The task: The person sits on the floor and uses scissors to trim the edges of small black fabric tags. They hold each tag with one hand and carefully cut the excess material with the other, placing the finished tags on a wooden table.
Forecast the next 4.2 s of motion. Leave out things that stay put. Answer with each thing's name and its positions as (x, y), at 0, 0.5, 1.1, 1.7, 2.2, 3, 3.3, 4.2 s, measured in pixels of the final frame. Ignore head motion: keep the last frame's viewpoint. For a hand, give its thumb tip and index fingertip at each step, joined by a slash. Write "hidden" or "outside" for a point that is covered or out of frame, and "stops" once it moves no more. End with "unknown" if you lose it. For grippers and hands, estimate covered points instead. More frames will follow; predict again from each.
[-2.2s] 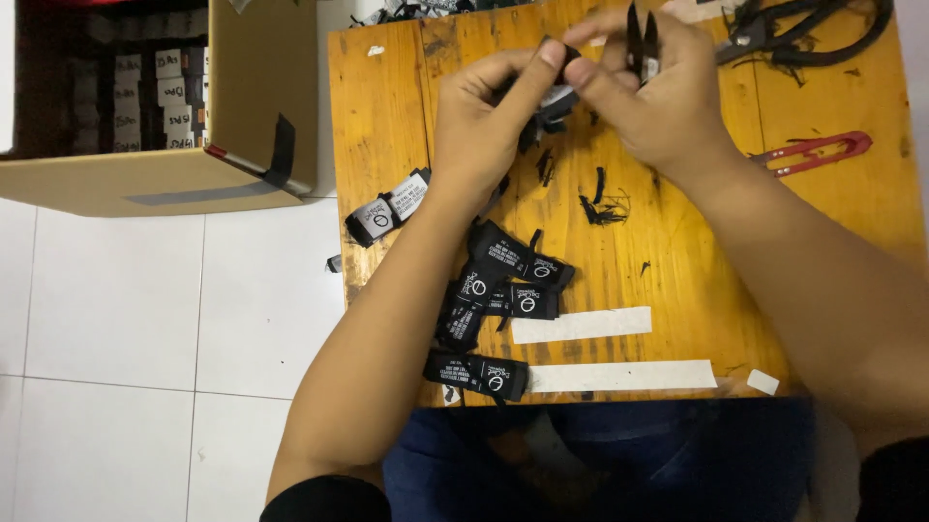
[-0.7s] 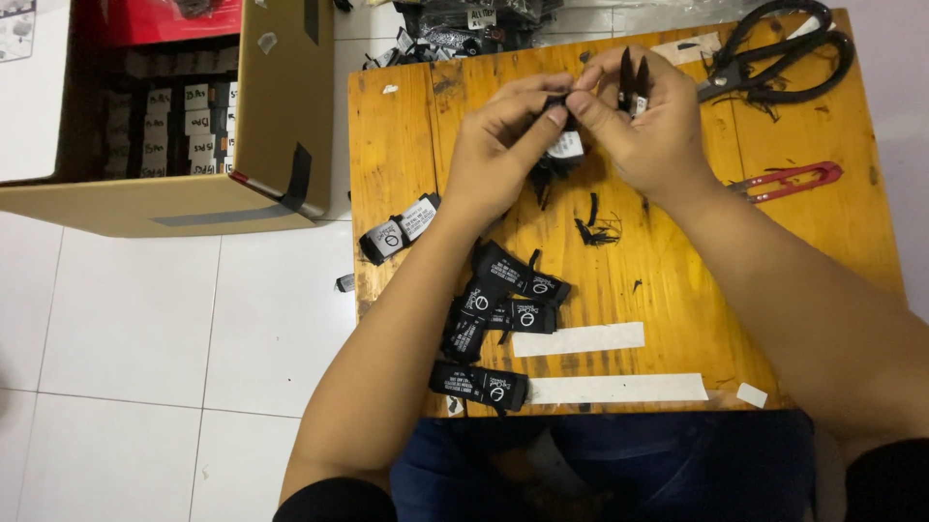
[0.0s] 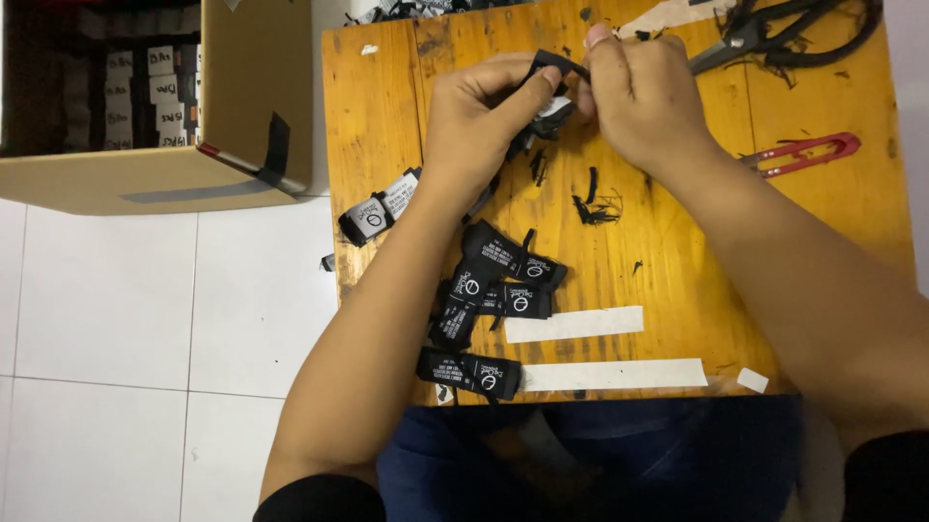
right hand: (598, 30)/(587, 117) (597, 32)/(597, 127) (599, 31)/(601, 127) (594, 32)/(599, 126) (596, 33)/(603, 128) (593, 36)/(607, 132) (593, 33)/(602, 129) (594, 35)/(610, 127)

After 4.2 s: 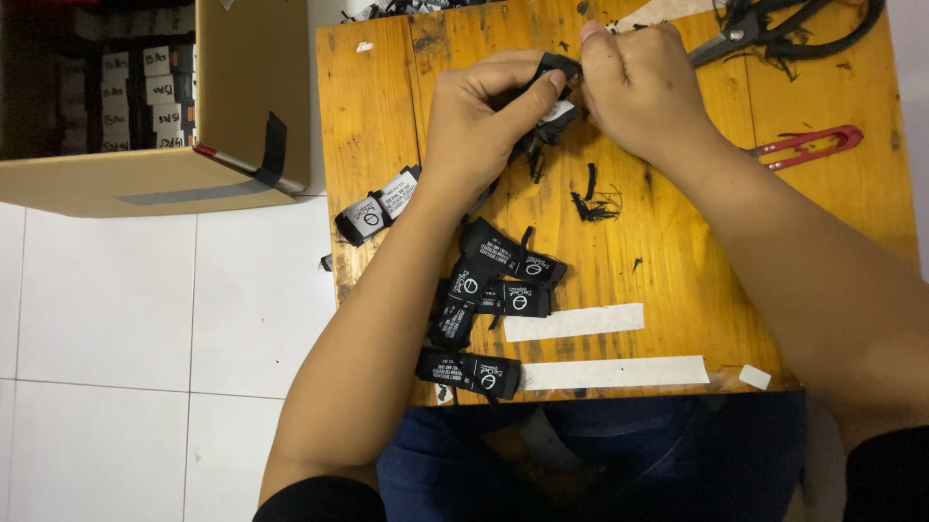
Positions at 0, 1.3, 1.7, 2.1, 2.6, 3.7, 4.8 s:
black fabric tag with white label: (557, 90) (536, 71) (553, 88) (551, 88) (551, 92) (556, 98) (557, 102)
small black thread snips: (579, 70) (607, 87) (629, 50) (636, 46) (582, 67) (582, 73) (578, 77)
left hand: (561, 82)/(572, 75) (528, 75)/(531, 4) (551, 76)/(534, 41) (548, 77)/(557, 62) (554, 79)/(562, 65) (557, 80)/(568, 68) (561, 86)/(573, 76)
right hand: (590, 29)/(607, 123) (545, 92)/(540, 95) (561, 59)/(574, 53) (562, 51)/(569, 50) (597, 21)/(587, 107) (590, 24)/(593, 116) (586, 34)/(586, 115)

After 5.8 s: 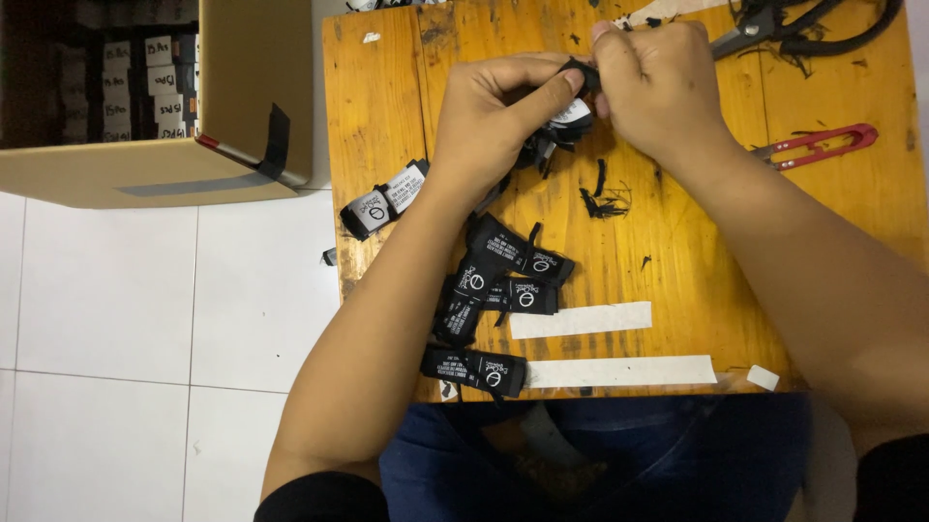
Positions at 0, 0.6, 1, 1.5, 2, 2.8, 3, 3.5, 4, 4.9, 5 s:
black fabric tag with white label: (575, 97) (577, 97) (575, 99) (576, 97) (577, 96) (578, 95) (577, 94) (577, 93) (573, 87) (560, 84) (563, 88)
small black thread snips: (592, 68) (594, 68) (591, 68) hidden hidden hidden hidden hidden (673, 16) (678, 10) (671, 12)
left hand: (577, 84)/(585, 74) (579, 84)/(586, 75) (579, 83)/(586, 78) (573, 74)/(583, 70) (573, 75)/(583, 65) (576, 73)/(587, 63) (577, 74)/(589, 63) (574, 74)/(585, 64) (566, 65)/(578, 50) (564, 70)/(561, 41) (567, 70)/(567, 45)
right hand: (601, 27)/(598, 112) (604, 26)/(606, 112) (597, 28)/(605, 119) (603, 23)/(601, 113) (599, 28)/(605, 113) (599, 28)/(608, 114) (600, 24)/(604, 115) (602, 22)/(608, 117) (611, 15)/(602, 9) (611, 7)/(606, 23) (624, 5)/(604, 24)

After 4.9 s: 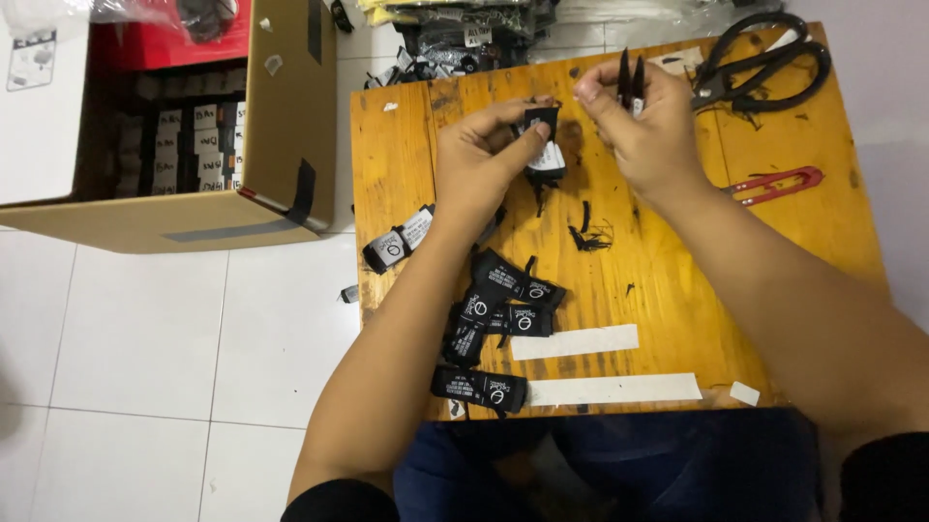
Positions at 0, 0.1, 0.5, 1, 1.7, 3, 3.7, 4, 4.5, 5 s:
small black thread snips: (631, 86) (626, 87) (574, 116) (571, 125) (573, 124) (608, 114) (628, 102) (633, 97) (627, 95) (575, 121)
left hand: (545, 132)/(542, 110) (547, 132)/(546, 113) (551, 121)/(546, 112) (554, 123)/(551, 114) (557, 123)/(554, 114) (555, 139)/(475, 30) (556, 138)/(566, 125) (554, 138)/(554, 127) (555, 137)/(558, 128) (549, 127)/(552, 120)
right hand: (579, 84)/(577, 96) (589, 83)/(575, 96) (579, 83)/(585, 150) (583, 92)/(588, 165) (591, 87)/(596, 164) (549, 141)/(553, 121) (561, 112)/(571, 100) (571, 104)/(576, 99) (575, 98)/(578, 108) (585, 85)/(590, 159)

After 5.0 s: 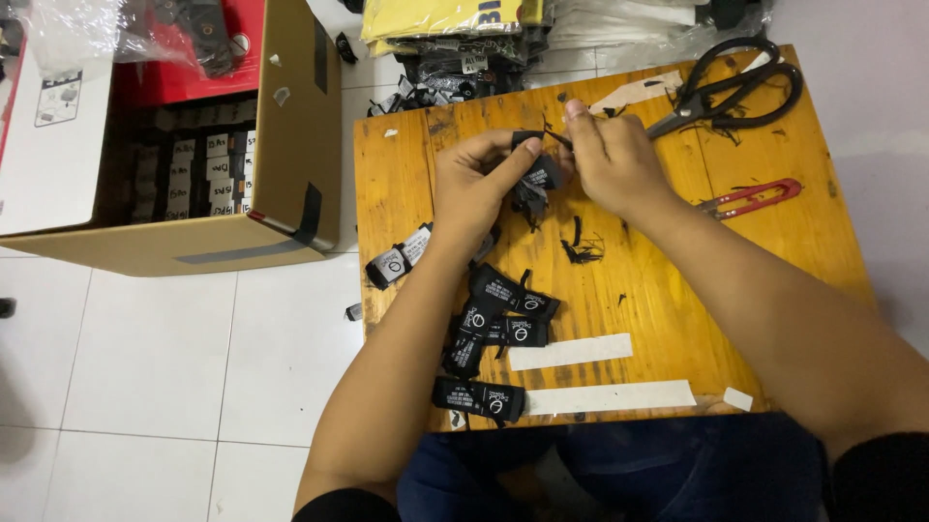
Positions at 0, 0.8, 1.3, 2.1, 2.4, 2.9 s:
left hand: (536, 147)/(539, 140) (540, 149)/(543, 144) (548, 156)/(551, 155) stops

